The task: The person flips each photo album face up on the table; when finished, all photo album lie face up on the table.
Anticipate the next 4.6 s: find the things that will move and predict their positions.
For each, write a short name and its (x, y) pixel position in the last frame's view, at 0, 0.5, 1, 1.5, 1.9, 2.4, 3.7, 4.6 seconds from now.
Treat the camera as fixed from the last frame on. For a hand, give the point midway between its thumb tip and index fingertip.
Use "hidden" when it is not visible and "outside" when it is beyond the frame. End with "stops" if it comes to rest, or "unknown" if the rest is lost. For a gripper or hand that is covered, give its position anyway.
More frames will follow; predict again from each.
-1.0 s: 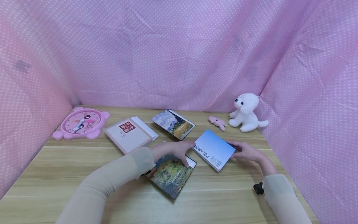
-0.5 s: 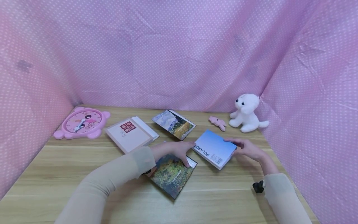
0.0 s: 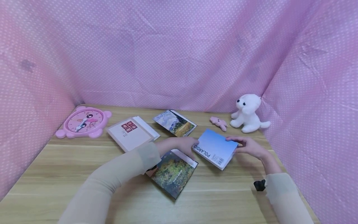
left hand: (197, 152) (201, 145) (204, 138) (205, 135) (204, 136) (200, 137) (193, 146) (189, 154)
right hand: (230, 147) (232, 148) (233, 148) (233, 148) (231, 149) (228, 150) (218, 158) (215, 161)

